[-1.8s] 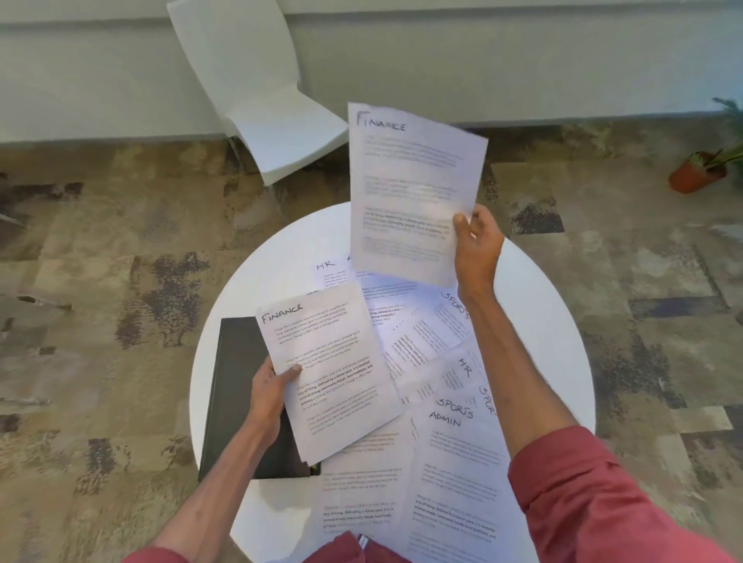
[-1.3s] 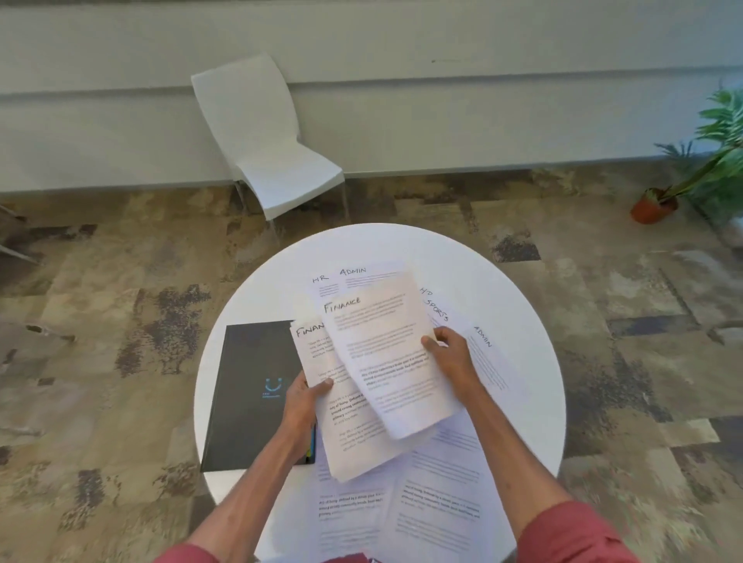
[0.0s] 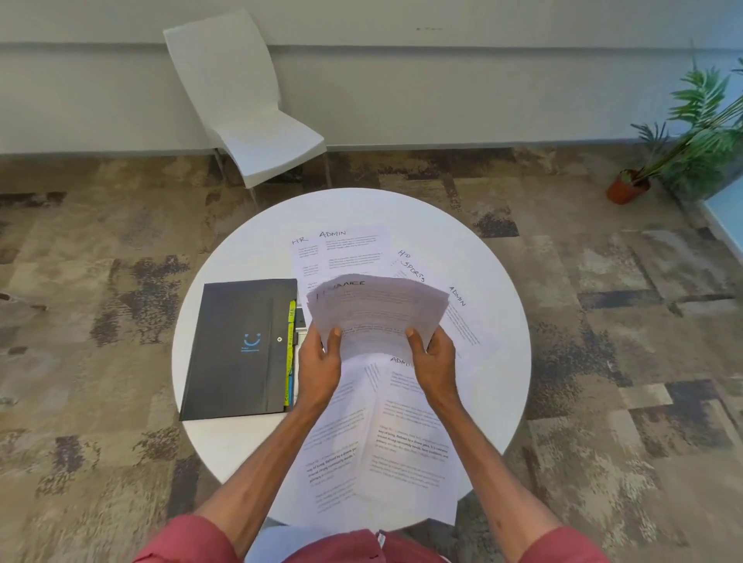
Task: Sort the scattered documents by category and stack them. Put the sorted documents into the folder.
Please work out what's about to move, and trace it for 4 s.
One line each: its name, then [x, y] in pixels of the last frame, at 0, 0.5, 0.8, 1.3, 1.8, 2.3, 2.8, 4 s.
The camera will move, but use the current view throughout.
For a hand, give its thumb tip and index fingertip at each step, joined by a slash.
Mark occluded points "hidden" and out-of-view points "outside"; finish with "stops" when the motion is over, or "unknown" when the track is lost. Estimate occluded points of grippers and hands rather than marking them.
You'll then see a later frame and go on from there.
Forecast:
stack of Finance sheets: [376, 318] [380, 333] [376, 328] [367, 347] [342, 356] [365, 333] [365, 332] [366, 342]
left hand: [336, 330]/[334, 315] [343, 344]/[344, 333] [341, 340]/[344, 333] [327, 353]/[337, 341] [307, 357]/[317, 351] [280, 352]/[260, 339] [285, 350]/[268, 324] [267, 366]/[259, 324]
right hand: [410, 332]/[411, 318] [408, 347]/[420, 329] [410, 346]/[414, 330] [402, 330]/[397, 329] [373, 343]/[370, 345] [398, 327]/[393, 328] [397, 328]/[393, 329] [402, 338]/[400, 336]

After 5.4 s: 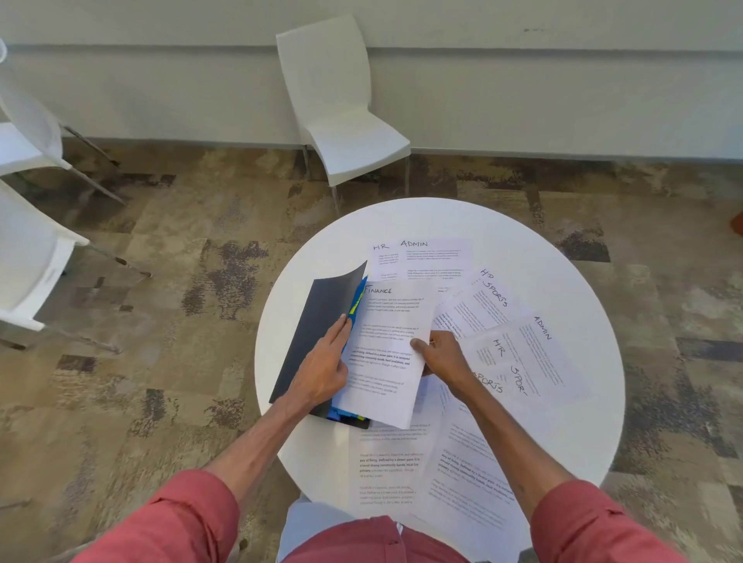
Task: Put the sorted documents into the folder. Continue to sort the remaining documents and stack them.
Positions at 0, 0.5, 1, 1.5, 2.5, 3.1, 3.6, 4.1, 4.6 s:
stack of Finance sheets: [387, 352] [374, 350] [363, 350] [370, 349] hidden hidden hidden hidden hidden
black expanding folder: [318, 342] [328, 343] [337, 348] [332, 343] [314, 339] stops
sheet labeled Admin: [478, 478] [478, 478] [478, 478] [478, 478] [478, 478] [485, 468] [487, 468] [498, 458] [477, 438]
left hand: [350, 359]/[351, 317] [354, 363]/[356, 320] [356, 364]/[358, 321] [367, 367]/[363, 320] [357, 391]/[367, 368] [392, 449]/[407, 420] [396, 442]/[411, 414] [397, 436]/[411, 414] [439, 408]/[424, 391]
right hand: [415, 344]/[410, 341] [378, 339]/[378, 344] [378, 345]/[373, 349] [415, 355]/[413, 360] [496, 415]/[487, 416] [517, 459]/[548, 461] [530, 469]/[546, 467] [559, 453]/[556, 450] [529, 429]/[523, 424]

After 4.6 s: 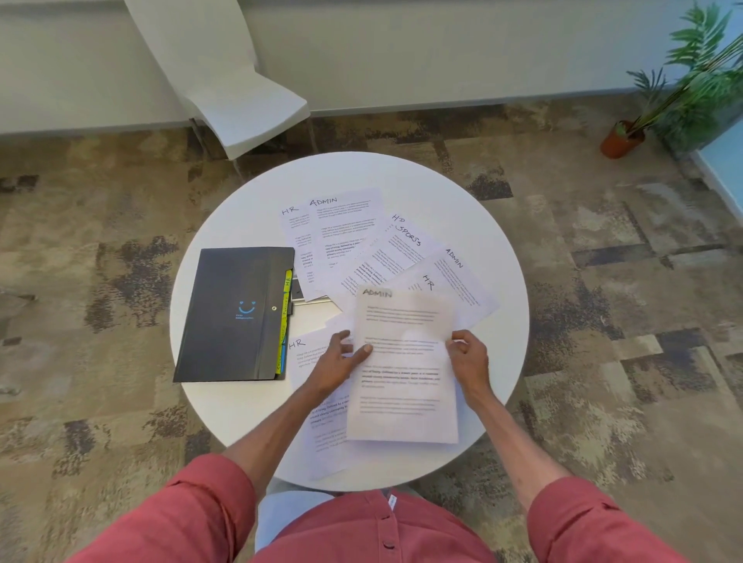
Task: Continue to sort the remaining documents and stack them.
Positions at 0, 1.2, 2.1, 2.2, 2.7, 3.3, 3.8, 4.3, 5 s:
sheet labeled Admin: [404, 364] [326, 378] [328, 383] [326, 381] [299, 376] [314, 382] [319, 378] [337, 381] [338, 394]
sheet labeled Sports: hidden [409, 373] [429, 362] [435, 360] [376, 357] [375, 322] stops
sheet labeled Admin: hidden [386, 310] hidden hidden hidden [400, 353] [402, 347] [401, 319] [407, 304]
left hand: [367, 348]/[353, 338] [292, 372]/[293, 364] [294, 376]/[294, 367] [292, 376]/[294, 367] [280, 374]/[285, 362] [285, 374]/[289, 364] [288, 372]/[293, 362] [306, 379]/[307, 368] [306, 388]/[309, 379]
right hand: [451, 347]/[444, 344] [442, 361]/[464, 357] [471, 360]/[472, 361] [479, 356]/[479, 356] [414, 354]/[411, 351] [419, 357]/[440, 346] [428, 352]/[436, 349] [431, 331]/[434, 332] [435, 326]/[432, 328]

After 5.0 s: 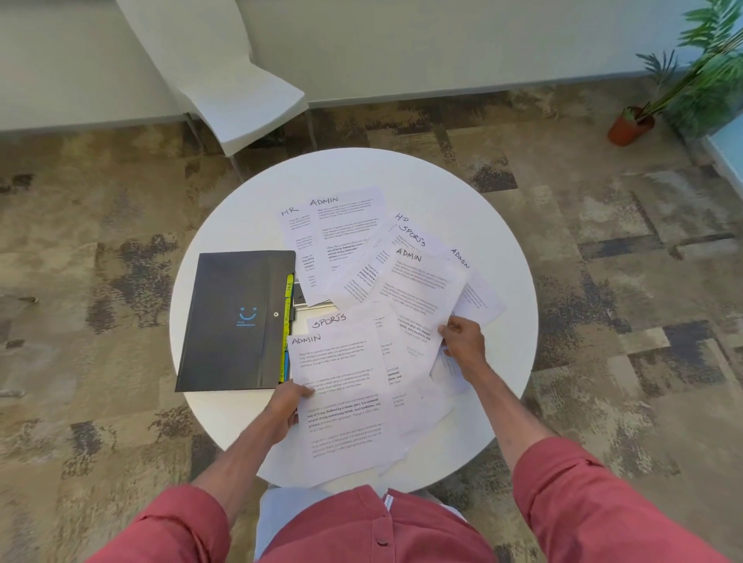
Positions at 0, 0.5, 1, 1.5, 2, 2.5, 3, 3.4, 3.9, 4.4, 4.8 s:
sheet labeled Admin: [342, 400] [345, 393] [354, 379] [325, 396] [313, 395] hidden hidden hidden hidden hidden hidden
sheet labeled Admin: [412, 308] [426, 258] [437, 254] [374, 338] [353, 373] [349, 381] stops
sheet labeled Sports: [447, 374] [447, 374] [447, 374] [447, 374] [447, 374] [429, 343] [430, 355] stops
sheet labeled HR: [412, 296] [412, 296] [412, 296] [412, 296] [412, 296] [412, 296] [413, 308] stops
sheet labeled Admin: [475, 293] [475, 293] [475, 293] [475, 293] [475, 293] [475, 293] [475, 293] [460, 291] [459, 289] [445, 270] [455, 262]
left hand: [310, 397]/[313, 387] [313, 388]/[316, 375] [319, 377]/[322, 363] [305, 348]/[323, 354] [324, 377]/[326, 364] [322, 370]/[323, 364] [324, 366]/[323, 360] [325, 372]/[326, 365] stops
right hand: [441, 331]/[439, 334] [465, 269]/[458, 264] [465, 263]/[460, 255] [415, 337]/[414, 338] [395, 362]/[397, 367] [457, 337]/[462, 322] [458, 345]/[460, 342] [462, 337]/[497, 322] [480, 320]/[489, 318] [465, 305]/[470, 296] [473, 295]/[478, 306]

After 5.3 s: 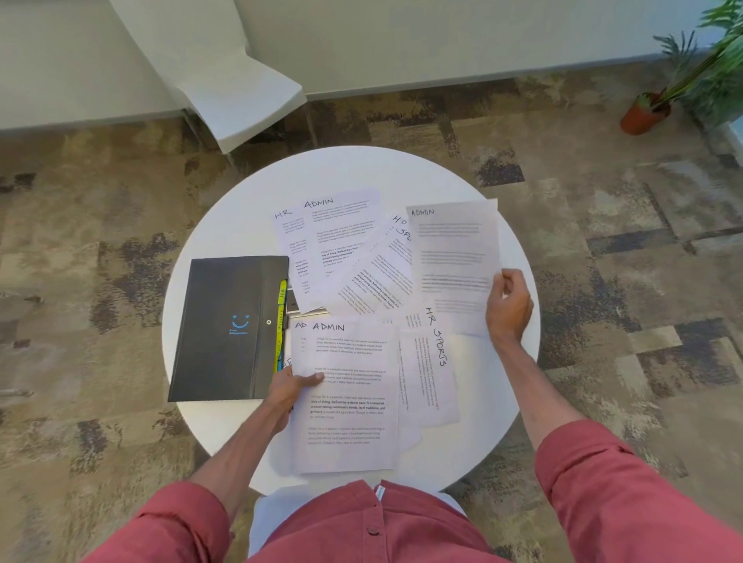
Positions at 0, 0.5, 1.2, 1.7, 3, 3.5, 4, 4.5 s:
sheet labeled Admin: [348, 395] [353, 391] [353, 434] hidden hidden hidden hidden hidden
sheet labeled Admin: [454, 267] [428, 266] [377, 378] [351, 408] [311, 324] [320, 316] [318, 314] [304, 321]
sheet labeled Sports: [381, 279] [381, 279] [381, 279] [381, 279] [392, 258] [412, 280] [387, 298] [387, 298]
sheet labeled HR: [398, 221] [398, 221] [398, 221] [398, 221] [398, 221] [398, 221] [380, 247] [387, 257]
left hand: [325, 382]/[320, 372] [334, 371]/[330, 364] [322, 381]/[323, 380] [331, 393]/[329, 385] [287, 339]/[291, 334] [295, 330]/[297, 325] [293, 332]/[295, 327] [281, 338]/[284, 334]
right hand: [502, 275]/[497, 277] [492, 258]/[492, 256] [421, 383]/[426, 383] [405, 389]/[409, 392] [418, 272]/[436, 254] [458, 294]/[461, 294] [404, 273]/[409, 252] [424, 271]/[426, 259]

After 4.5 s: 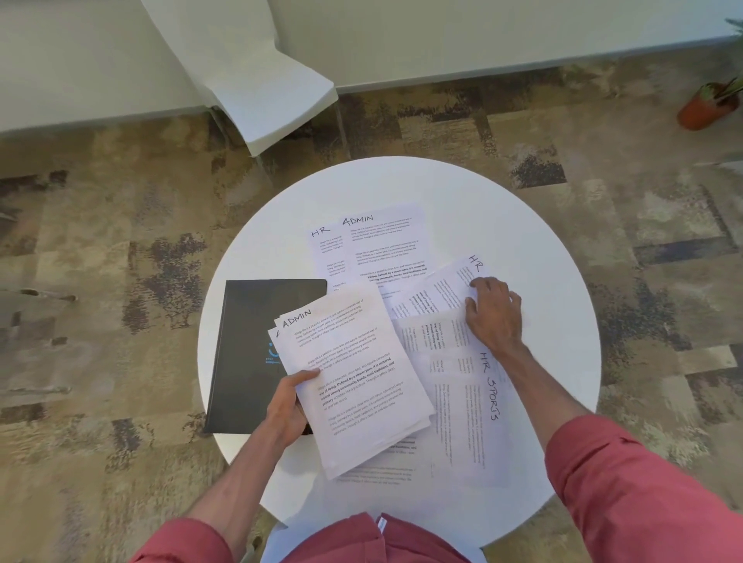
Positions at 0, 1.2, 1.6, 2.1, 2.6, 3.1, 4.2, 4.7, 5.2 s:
sheet labeled Admin: [355, 376] [337, 364] [330, 370] [329, 371] [325, 371] [338, 392] hidden hidden hidden
sheet labeled HR: [439, 293] [476, 307] stops
sheet labeled Admin: [384, 250] [394, 265] [396, 266] [391, 255] [379, 193] [410, 310] [419, 381] [420, 373] [419, 366]
left hand: [323, 376]/[324, 367] [307, 367]/[307, 360] [302, 371]/[302, 364] [301, 370]/[300, 362] [294, 371]/[295, 361] [318, 390]/[318, 377] [391, 397]/[396, 386] [381, 399]/[372, 380] [377, 389]/[371, 370]
right hand: [474, 303]/[476, 288] [419, 288]/[447, 270] [424, 281]/[451, 270] [425, 254]/[431, 254] [415, 212]/[418, 206] [436, 322]/[432, 315] [458, 388]/[454, 373] [463, 397]/[474, 376] [464, 387]/[474, 366]

